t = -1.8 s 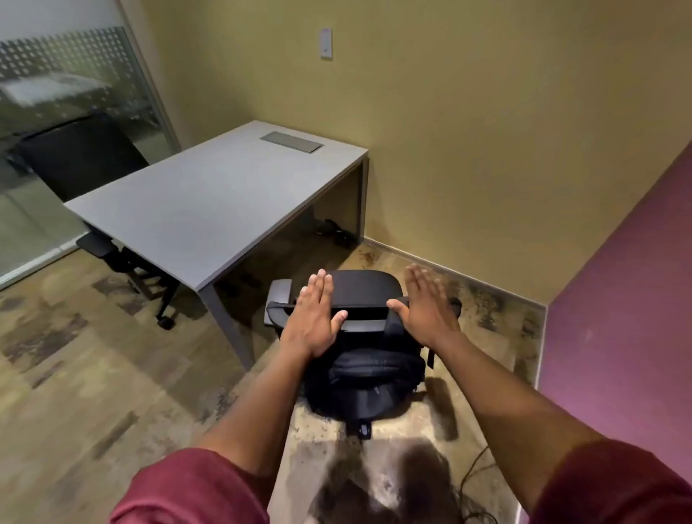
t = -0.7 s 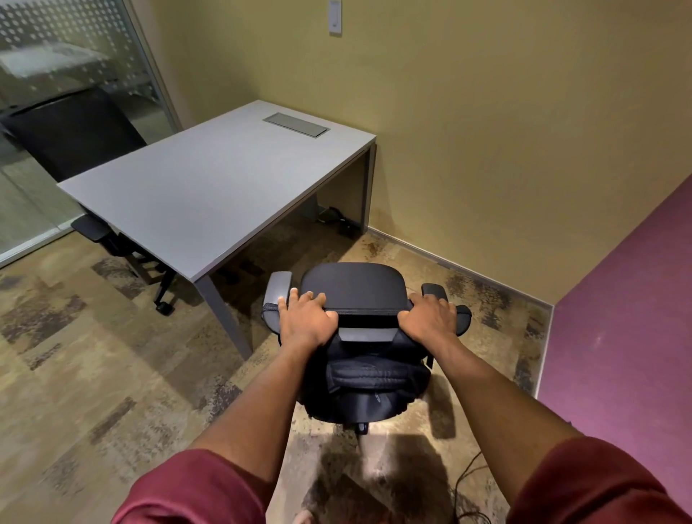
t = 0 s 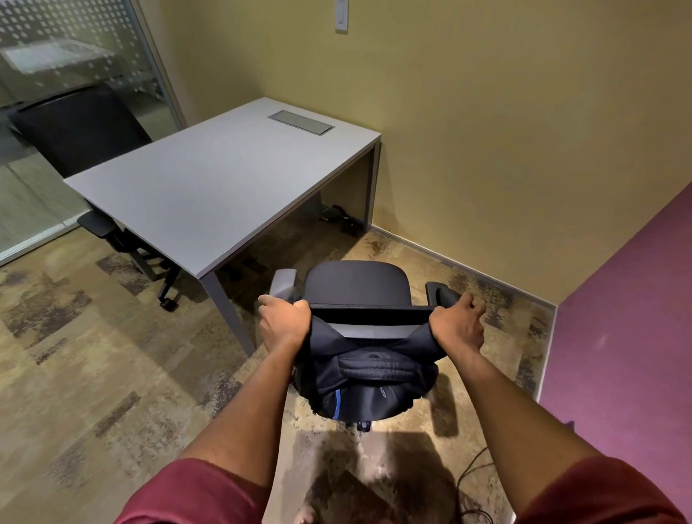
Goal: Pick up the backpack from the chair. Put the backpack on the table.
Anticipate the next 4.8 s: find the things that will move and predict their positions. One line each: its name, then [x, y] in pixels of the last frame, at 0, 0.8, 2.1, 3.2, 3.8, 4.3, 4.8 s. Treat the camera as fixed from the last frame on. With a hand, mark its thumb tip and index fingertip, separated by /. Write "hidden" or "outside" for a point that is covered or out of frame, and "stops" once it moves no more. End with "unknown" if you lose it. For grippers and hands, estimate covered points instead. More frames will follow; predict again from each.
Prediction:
black backpack: [367, 378] [371, 392] [507, 439] [572, 367] [567, 278] [592, 222] [582, 180]
left hand: [298, 304]/[267, 302] [279, 315]/[254, 329] [467, 386]/[481, 373] [549, 278]/[575, 236] [560, 206]/[568, 199] [577, 160]/[579, 156] [552, 131]/[557, 123]
right hand: [442, 311]/[466, 298] [454, 321]/[485, 328] [575, 314]/[595, 329] [646, 324]/[638, 278] [633, 237]/[619, 215] [644, 179]/[628, 165] [609, 138]/[593, 127]

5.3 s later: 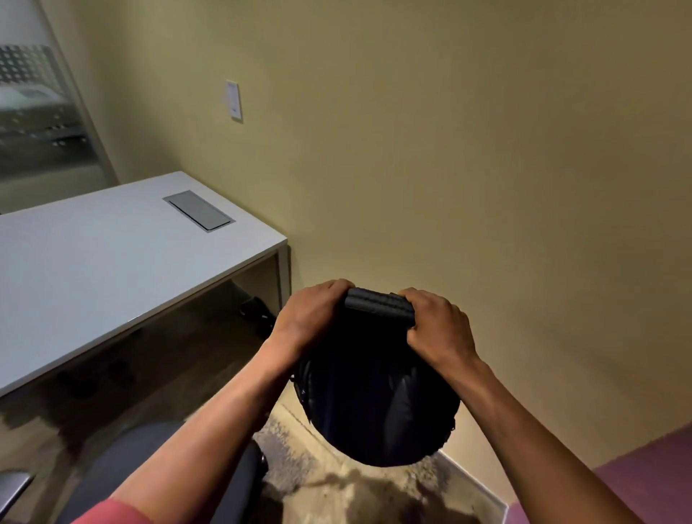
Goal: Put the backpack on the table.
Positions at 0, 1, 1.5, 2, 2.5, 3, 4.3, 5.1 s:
black backpack: [375, 387] [302, 244] [245, 184] [223, 174] [222, 172] [221, 172] [241, 174] [242, 184]
left hand: [340, 302]/[352, 286] [255, 176]/[262, 172] [228, 124]/[215, 127] [220, 119]/[203, 121] [235, 131]/[210, 118] [237, 133]/[216, 129] [254, 194]/[233, 167] [237, 214]/[225, 214]
right hand: [419, 322]/[397, 300] [312, 178]/[297, 171] [256, 125]/[238, 121] [221, 114]/[202, 111] [218, 111]/[209, 106] [215, 124]/[217, 115] [241, 125]/[230, 107] [242, 127]/[232, 109]

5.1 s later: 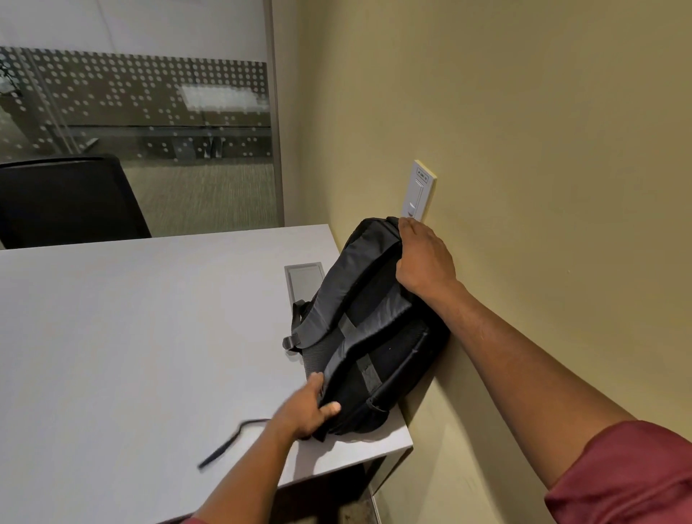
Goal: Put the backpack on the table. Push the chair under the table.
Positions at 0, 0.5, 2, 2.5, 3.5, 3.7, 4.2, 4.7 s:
black backpack: [373, 330] [376, 324] outside stops
left hand: [337, 404]/[324, 377] [356, 326]/[332, 295] [287, 373]/[266, 330] [257, 468]/[225, 411] outside unknown
right hand: [408, 259]/[405, 219] [413, 253]/[404, 222] [347, 346]/[360, 305] [340, 437]/[353, 382] outside outside unknown

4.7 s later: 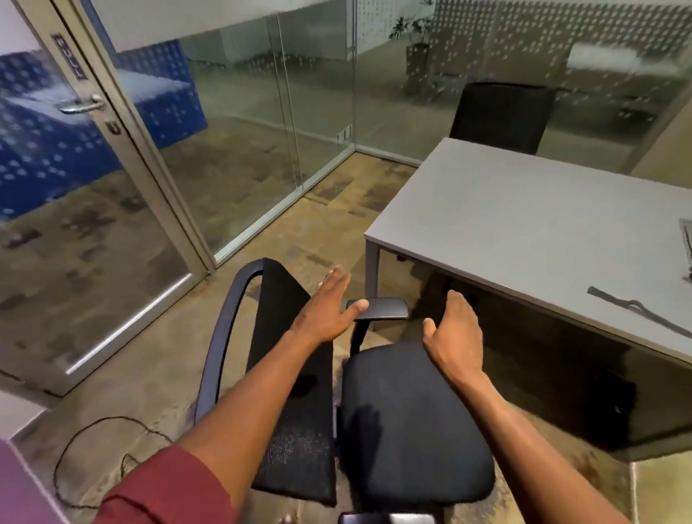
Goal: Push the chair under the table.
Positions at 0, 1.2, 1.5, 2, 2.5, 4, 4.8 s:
black office chair: [368, 416] [368, 416] [368, 416] [368, 416] [365, 402] [436, 388] [487, 360]
left hand: [364, 298]/[346, 268] [333, 291]/[346, 263] [319, 304]/[339, 275] [289, 318]/[315, 300] [248, 292]/[275, 301] [351, 316]/[371, 321] [441, 306]/[447, 308]
right hand: [427, 321]/[453, 294] [383, 324]/[425, 317] [362, 341]/[407, 340] [299, 361]/[340, 370] [226, 349]/[261, 374] [389, 394]/[394, 409] [521, 369]/[524, 366]

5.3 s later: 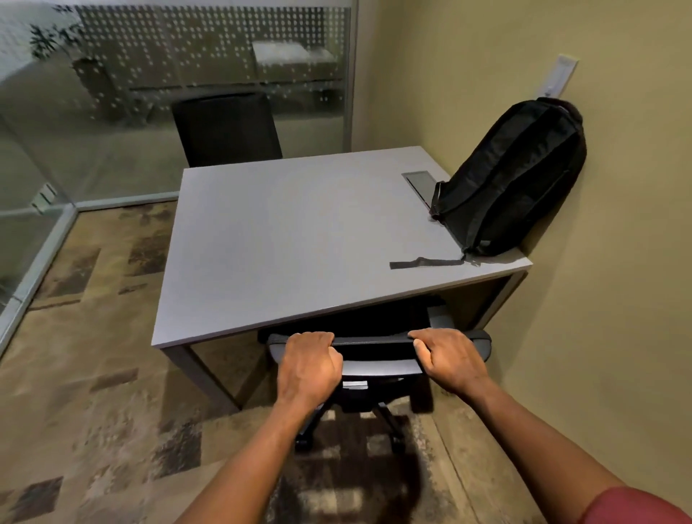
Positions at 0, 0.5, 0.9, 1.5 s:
black office chair: [368, 344] [373, 312] [383, 297] [386, 299]
left hand: [328, 350]/[331, 355] [335, 307]/[335, 302] [341, 294]/[339, 284] [350, 288]/[339, 278]
right hand: [417, 338]/[411, 333] [412, 287]/[413, 297] [413, 273]/[418, 284] [404, 276]/[405, 271]

